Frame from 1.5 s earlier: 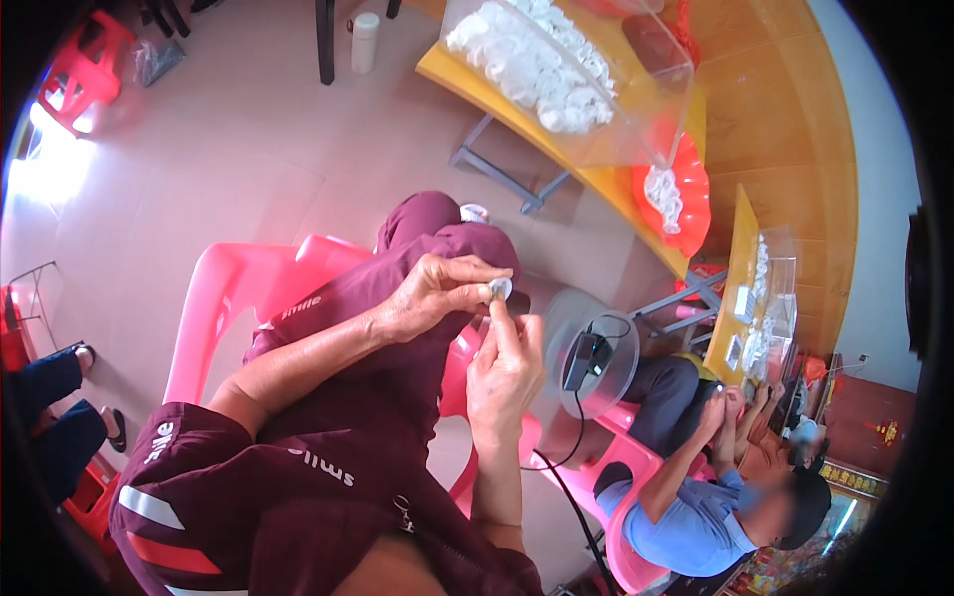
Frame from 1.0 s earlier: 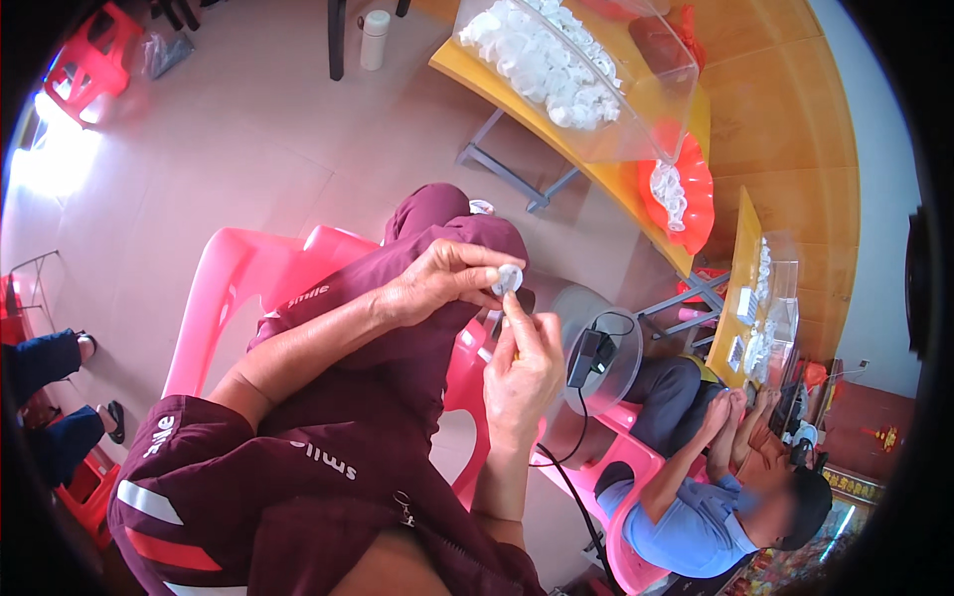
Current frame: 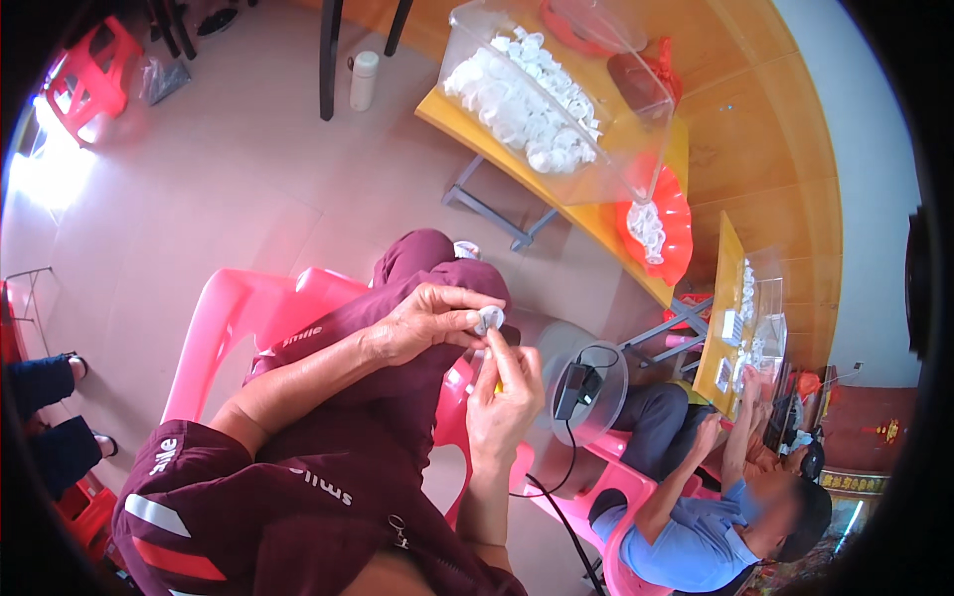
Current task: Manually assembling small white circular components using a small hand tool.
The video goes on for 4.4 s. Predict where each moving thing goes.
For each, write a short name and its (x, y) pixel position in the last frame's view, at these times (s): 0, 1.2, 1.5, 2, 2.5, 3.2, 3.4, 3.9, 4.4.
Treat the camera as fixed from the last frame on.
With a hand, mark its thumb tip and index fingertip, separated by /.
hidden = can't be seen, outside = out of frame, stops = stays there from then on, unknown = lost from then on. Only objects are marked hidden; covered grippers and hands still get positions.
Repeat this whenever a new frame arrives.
left hand: (476, 316)/(498, 304) (469, 300)/(497, 296) (470, 298)/(501, 297) (475, 312)/(499, 301) (473, 314)/(494, 299) (479, 321)/(495, 306) (479, 318)/(498, 307) (477, 311)/(500, 299) (474, 311)/(494, 295)
right hand: (494, 356)/(495, 327) (498, 356)/(506, 326) (497, 357)/(504, 327) (489, 353)/(496, 321) (486, 356)/(493, 319) (487, 359)/(492, 326) (502, 367)/(502, 336) (492, 348)/(501, 318) (487, 349)/(500, 307)

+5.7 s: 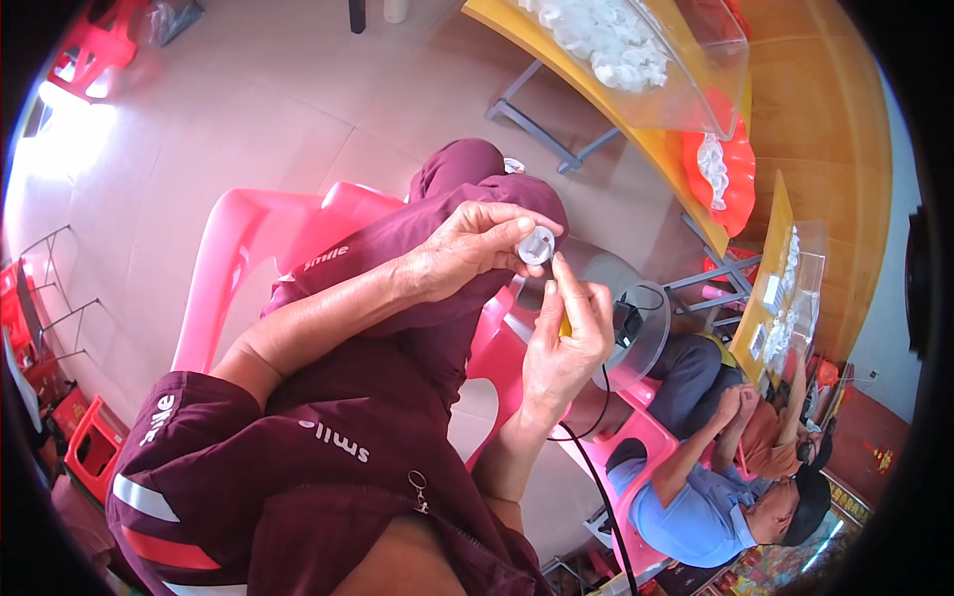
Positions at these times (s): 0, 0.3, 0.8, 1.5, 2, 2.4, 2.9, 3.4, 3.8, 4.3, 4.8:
small white round plastic component: (535, 246) (518, 248) (517, 247) (517, 250) (511, 249) (514, 251) (511, 257) (521, 246) (641, 236) hidden hidden
small yellow-handled hand tool: (560, 304) (544, 311) (530, 313) (508, 306) (524, 317) (517, 313) (516, 315) (560, 307) (538, 294) stops
left hand: (529, 219)/(556, 229) (530, 210)/(541, 256) (531, 213)/(522, 261) (519, 217)/(513, 258) (524, 206)/(518, 263) (525, 212)/(517, 260) (520, 214)/(516, 263) (538, 201)/(537, 260) (674, 219)/(649, 243) (799, 318)/(761, 314) (742, 570)/(727, 582)
right hand: (551, 296)/(562, 251) (534, 291)/(543, 256) (525, 291)/(528, 262) (513, 289)/(512, 264) (519, 300)/(523, 266) (510, 297)/(515, 263) (516, 304)/(517, 276) (564, 296)/(567, 275) (540, 288)/(544, 271) (533, 285)/(542, 264) (534, 288)/(535, 269)

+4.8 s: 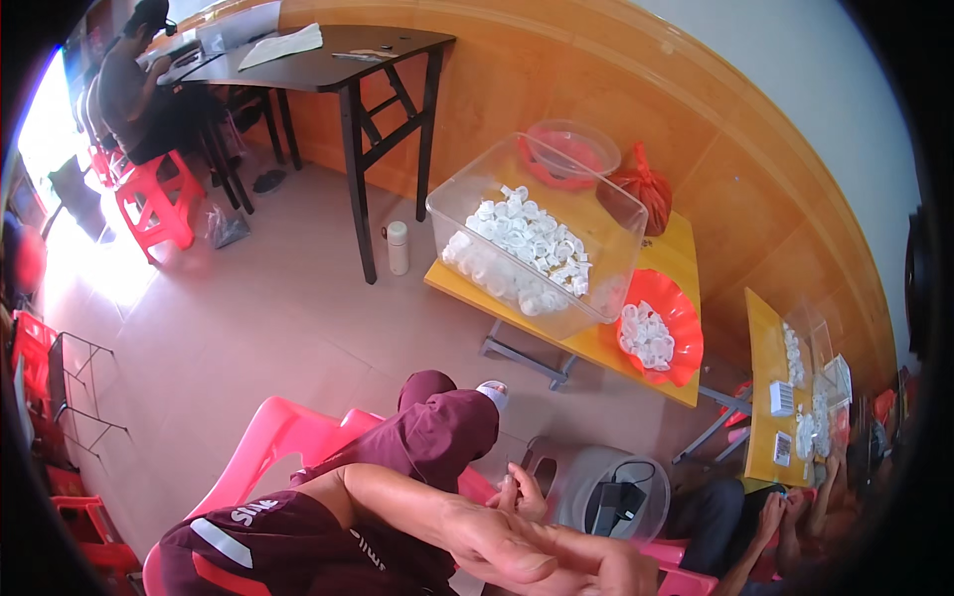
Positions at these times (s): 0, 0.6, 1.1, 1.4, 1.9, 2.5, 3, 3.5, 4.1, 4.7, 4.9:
small white round plastic component: hidden hidden hidden hidden hidden hidden hidden hidden (558, 274) (491, 435) (495, 442)
left hand: (525, 571)/outside (446, 577)/outside (290, 589)/(347, 586) (257, 569)/(289, 553) (280, 567)/(302, 558) (311, 540)/(354, 521) (505, 200)/(510, 192) (482, 215)/(500, 202) (550, 253)/(566, 261) (471, 421)/(502, 417) (475, 430)/(505, 423)
right hand: (507, 479)/(506, 465) (508, 478)/(508, 465) (506, 478)/(505, 464) (502, 477)/(504, 464) (502, 477)/(502, 465) (502, 476)/(502, 462) (506, 482)/(505, 468) (506, 483)/(506, 468) (509, 481)/(509, 467) (523, 476)/(526, 460) (517, 479)/(520, 462)

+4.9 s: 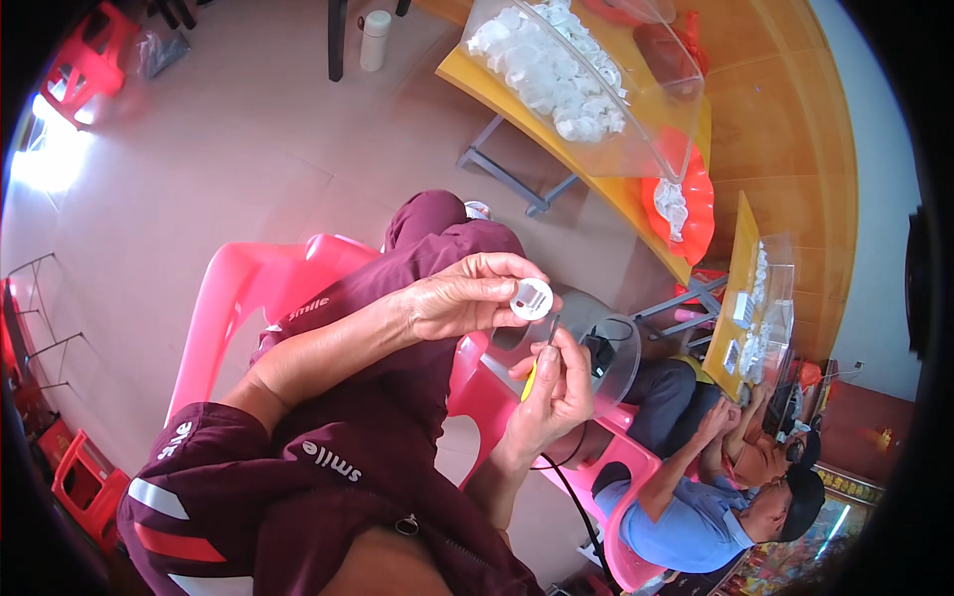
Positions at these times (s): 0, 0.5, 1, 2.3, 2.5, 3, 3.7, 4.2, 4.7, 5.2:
small white round plastic component: (531, 299) (545, 311) (529, 322) (529, 286) (529, 294) (535, 304) stops
small yellow-handled hand tool: (540, 359) (561, 366) (556, 369) (563, 356) (560, 366) (546, 362) (543, 361) (542, 355) (535, 354) (530, 358)
left hand: (509, 283)/(540, 274) (522, 316)/(549, 291) (520, 291)/(541, 293) (506, 265)/(546, 277) (507, 269)/(544, 282) (511, 294)/(541, 281) (515, 299)/(542, 286) (514, 301)/(540, 283) (518, 307)/(537, 287) (515, 309)/(532, 292)
right hand: (549, 348)/(554, 325) (526, 326)/(569, 305) (515, 335)/(550, 299) (552, 344)/(569, 308) (546, 343)/(567, 314) (539, 344)/(552, 310) (535, 342)/(547, 311) (538, 339)/(549, 305) (531, 338)/(546, 308) (531, 336)/(541, 308)

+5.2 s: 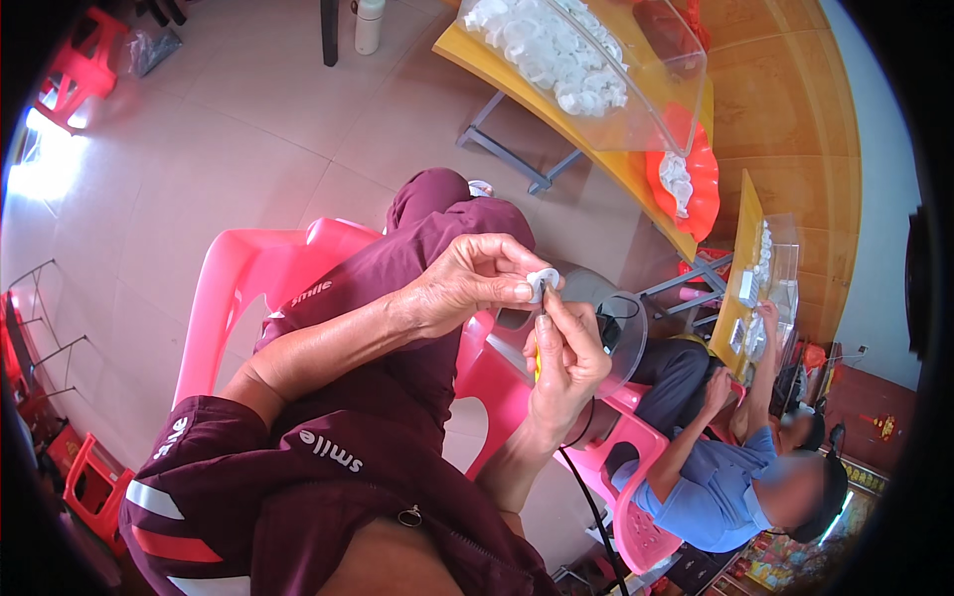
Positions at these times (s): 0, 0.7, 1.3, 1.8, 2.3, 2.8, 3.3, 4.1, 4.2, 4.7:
right hand: (541, 316)/(550, 287) (539, 317)/(545, 290) (538, 320)/(541, 293) (530, 318)/(536, 290) (525, 317)/(531, 286) (541, 329)/(558, 292) (528, 319)/(541, 289) (522, 320)/(536, 285) (521, 321)/(535, 285) (524, 315)/(525, 285)

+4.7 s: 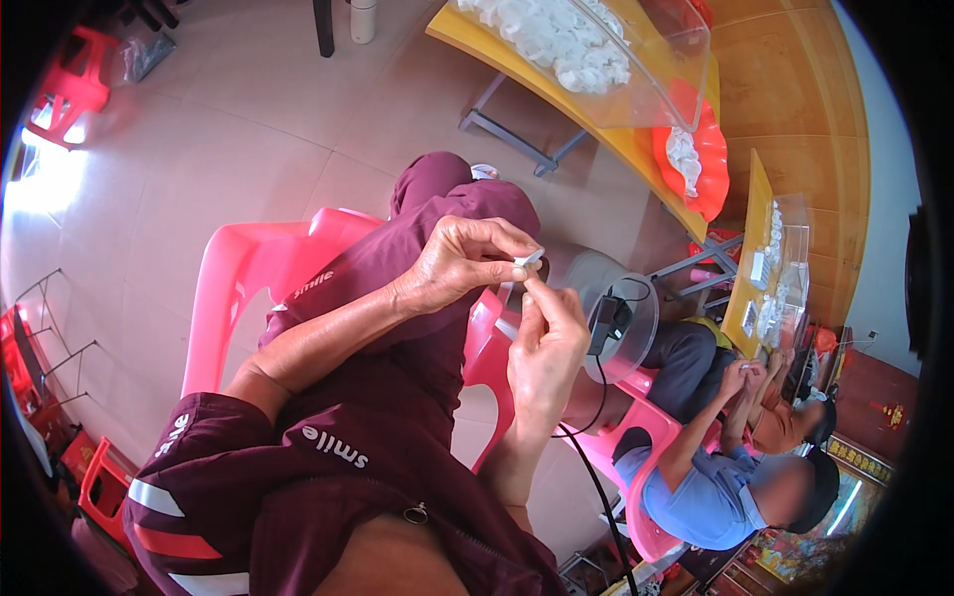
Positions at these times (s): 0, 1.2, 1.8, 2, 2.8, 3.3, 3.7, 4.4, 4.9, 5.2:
small white round plastic component: (529, 261) (538, 253) (535, 250) (535, 252) (543, 293) (522, 250) stops
small yellow-handled hand tool: (531, 314) (535, 316) (530, 317) (530, 318) (540, 341) (543, 319) (537, 311) stops
left hand: (520, 272)/(530, 255) (521, 263)/(539, 241) (515, 265)/(528, 239) (520, 273)/(529, 243) (541, 306)/(550, 291) (508, 237)/(531, 233) (512, 244)/(534, 237) (511, 249)/(531, 241) stops
right hand: (529, 300)/(529, 268) (534, 288)/(548, 256) (526, 285)/(541, 254) (527, 289)/(541, 258) (541, 319)/(550, 291) (540, 298)/(549, 270) (529, 292)/(544, 261) (530, 288)/(540, 256) stops

